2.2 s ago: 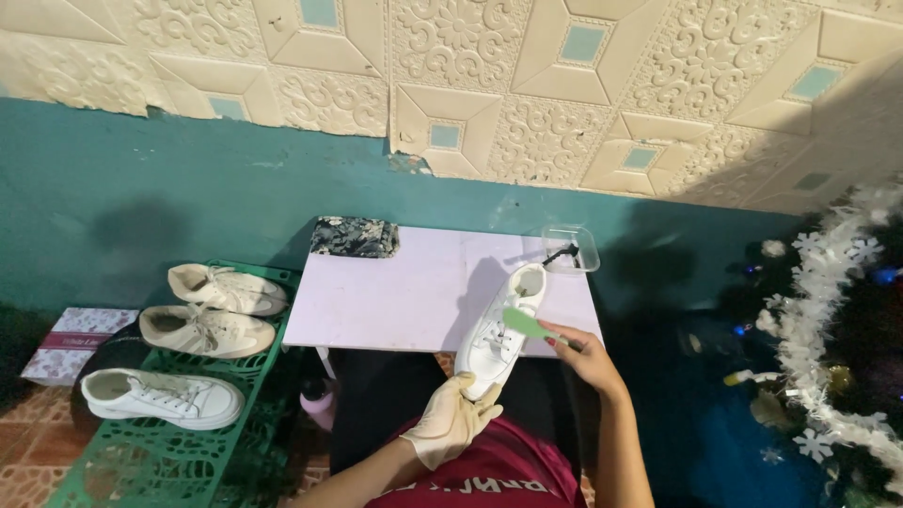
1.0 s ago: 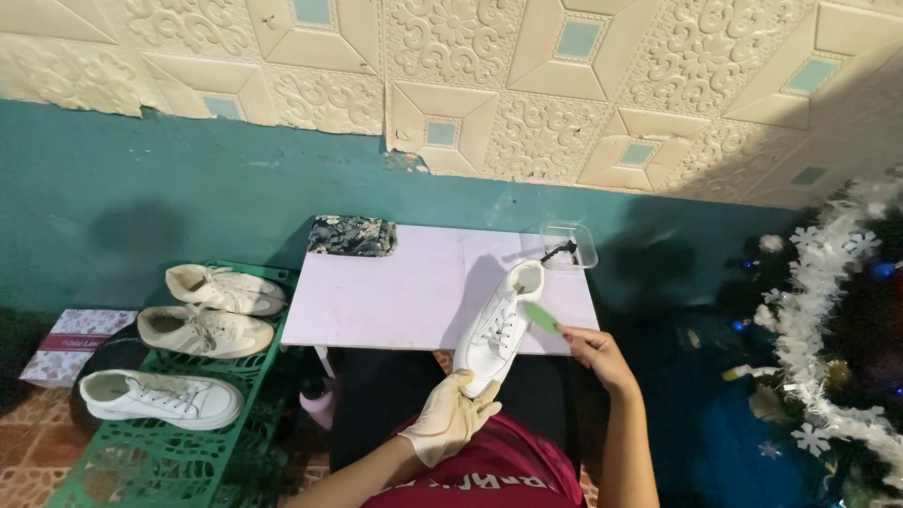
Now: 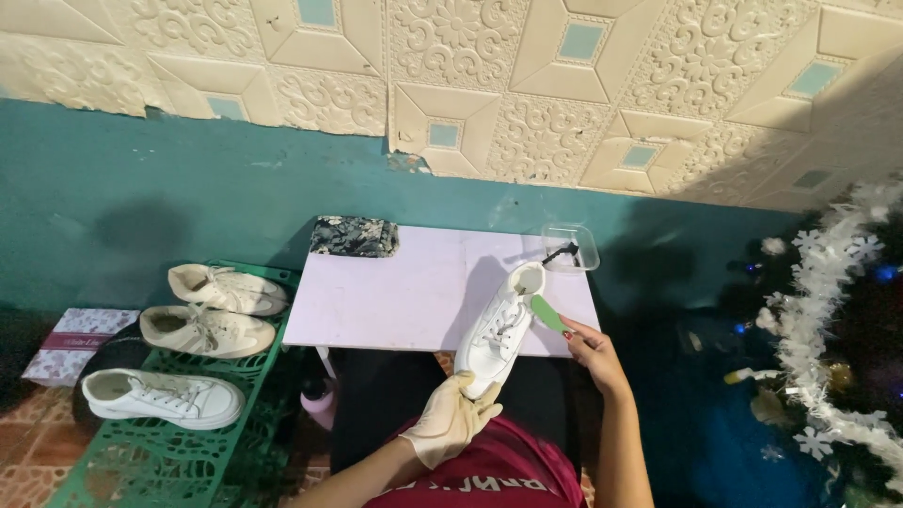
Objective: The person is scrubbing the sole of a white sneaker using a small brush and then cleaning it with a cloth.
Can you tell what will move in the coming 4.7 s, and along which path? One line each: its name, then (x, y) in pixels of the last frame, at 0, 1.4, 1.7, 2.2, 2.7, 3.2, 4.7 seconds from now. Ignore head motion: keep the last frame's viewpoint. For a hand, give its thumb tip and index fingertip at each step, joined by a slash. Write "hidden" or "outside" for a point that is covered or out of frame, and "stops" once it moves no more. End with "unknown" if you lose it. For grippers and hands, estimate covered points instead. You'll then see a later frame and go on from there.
green scrubbing brush: (552, 319) (565, 303) (542, 304) (533, 317) (509, 337) (512, 343) (526, 324)
left hand: (471, 374)/(493, 384) (468, 375)/(474, 370) (468, 375)/(476, 370) (471, 374)/(493, 383) (471, 374)/(491, 382) (472, 374)/(491, 382) (473, 369)/(483, 369)
right hand: (567, 335)/(560, 316) (578, 328)/(574, 303) (557, 322)/(553, 302) (551, 330)/(541, 314) (528, 351)/(515, 330) (532, 354)/(517, 334) (544, 337)/(533, 319)

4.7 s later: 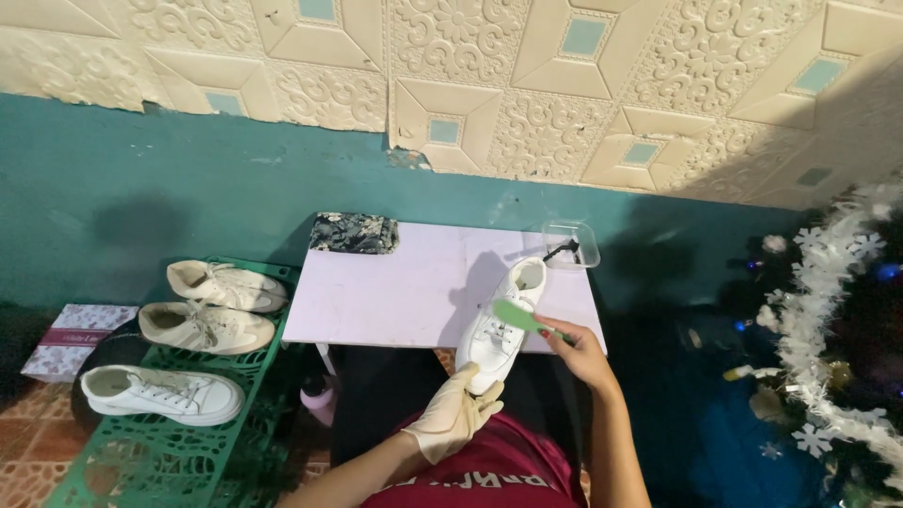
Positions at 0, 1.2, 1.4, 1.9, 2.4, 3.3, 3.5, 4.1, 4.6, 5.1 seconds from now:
white sneaker: (502, 325) (479, 322) (479, 324) (480, 320) (470, 314) (469, 315) (469, 314) (474, 316) stops
green scrubbing brush: (526, 320) (511, 328) (507, 327) (501, 351) (494, 334) (495, 344) (500, 328) (511, 315) (520, 315) (511, 320)
left hand: (473, 365)/(483, 365) (445, 359)/(479, 371) (442, 351)/(480, 360) (455, 353)/(479, 362) (432, 347)/(478, 362) (444, 345)/(479, 362) (442, 345)/(478, 360) (461, 354)/(460, 353) stops
right hand: (544, 333)/(533, 315) (527, 331)/(532, 353) (520, 339)/(520, 351) (510, 360)/(505, 366) (504, 347)/(497, 315) (505, 358)/(496, 331) (506, 348)/(498, 323) (518, 331)/(518, 306) (525, 328)/(527, 305) (519, 332)/(515, 312)

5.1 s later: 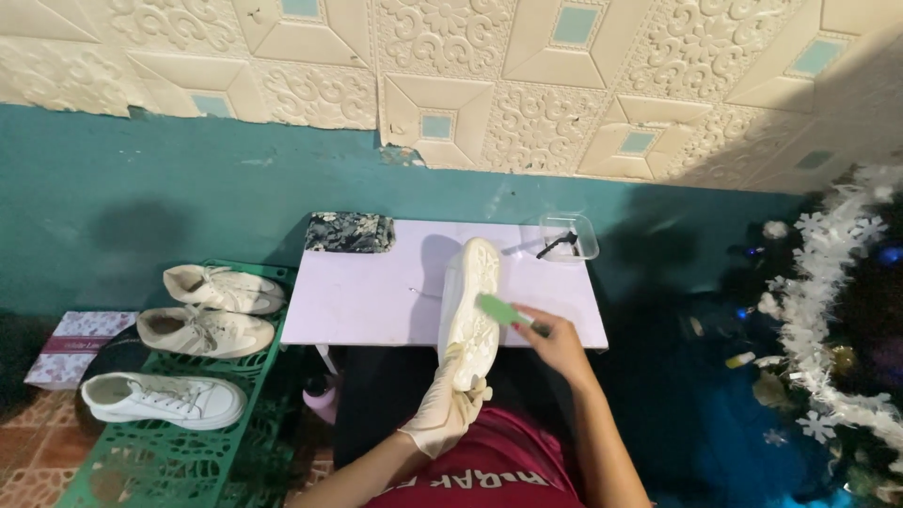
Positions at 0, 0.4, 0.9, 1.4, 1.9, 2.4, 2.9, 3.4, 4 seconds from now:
green scrubbing brush: (508, 313) (571, 247) (568, 234) (574, 228) (585, 228) (507, 300) (505, 299) (499, 314) (515, 306)
black toothbrush: (556, 244) (556, 244) (545, 220) stops
left hand: (458, 350)/(460, 352) (458, 351)/(463, 350) (457, 350)/(461, 349) (455, 351)/(458, 349) (451, 349)/(465, 353) (451, 348)/(470, 354) (452, 348)/(468, 353) (452, 349)/(470, 355) (478, 364)/(470, 360)
right hand: (516, 325)/(512, 305) (590, 260)/(588, 270) (574, 243)/(570, 246) (587, 236)/(579, 238) (595, 241)/(593, 228) (521, 312)/(514, 289) (519, 312)/(512, 289) (514, 326)/(505, 308) (526, 319)/(522, 301)

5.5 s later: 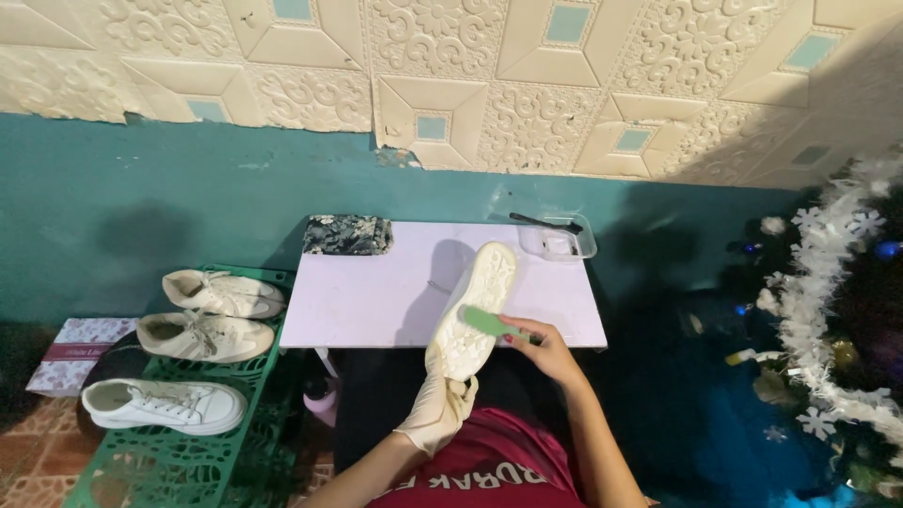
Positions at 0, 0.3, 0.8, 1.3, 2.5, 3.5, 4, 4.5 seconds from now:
green scrubbing brush: (495, 326) (491, 329) (497, 315) (497, 317) (489, 329) (485, 337) (487, 333) (484, 346)
right hand: (507, 339)/(499, 317) (502, 342)/(495, 318) (505, 329)/(501, 307) (505, 330)/(499, 312) (500, 343)/(491, 319) (500, 353)/(488, 328) (503, 349)/(493, 323) (500, 361)/(485, 337)

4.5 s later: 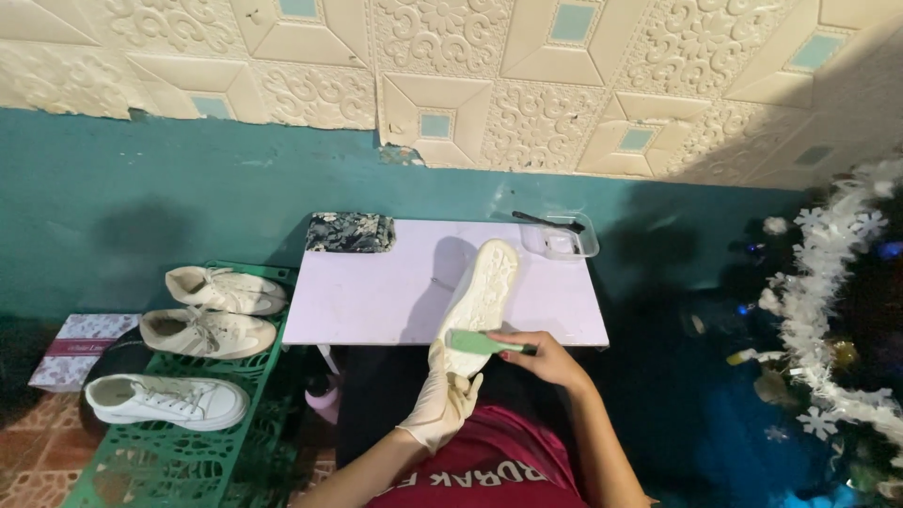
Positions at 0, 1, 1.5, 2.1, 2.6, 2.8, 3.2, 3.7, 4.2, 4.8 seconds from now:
green scrubbing brush: (485, 344) (492, 363) (505, 334) (503, 339) (519, 308) (515, 309) (515, 317) (522, 289) (526, 266) (500, 280)
right hand: (501, 359)/(487, 335) (512, 372)/(491, 354) (521, 348)/(507, 326) (519, 352)/(503, 332) (532, 323)/(526, 303) (529, 326)/(523, 305) (528, 332)/(519, 311) (531, 306)/(529, 286) (532, 282)/(535, 262) (510, 294)/(504, 274)

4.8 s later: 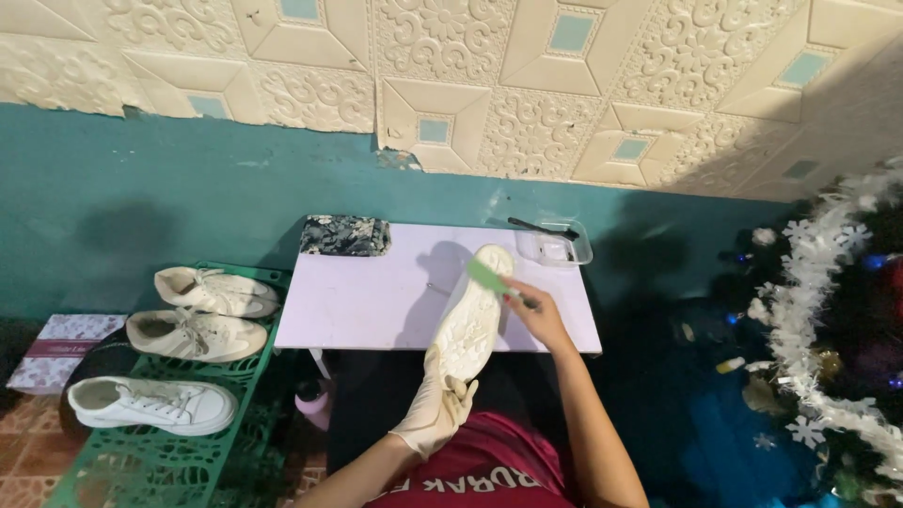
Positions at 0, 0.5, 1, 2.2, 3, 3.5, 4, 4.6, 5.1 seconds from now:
green scrubbing brush: (497, 282) (477, 325) (471, 349) (463, 369) (449, 360) (462, 329) (486, 301) (488, 312) (480, 325)
left hand: (431, 346)/(451, 358) (432, 342)/(473, 355) stops
right hand: (507, 297)/(501, 277) (490, 340)/(478, 317) (486, 361)/(473, 338) (480, 380)/(462, 358) (469, 373)/(453, 351) (479, 346)/(466, 323) (499, 317)/(493, 292) (502, 328)/(497, 307) (499, 343)/(486, 316)

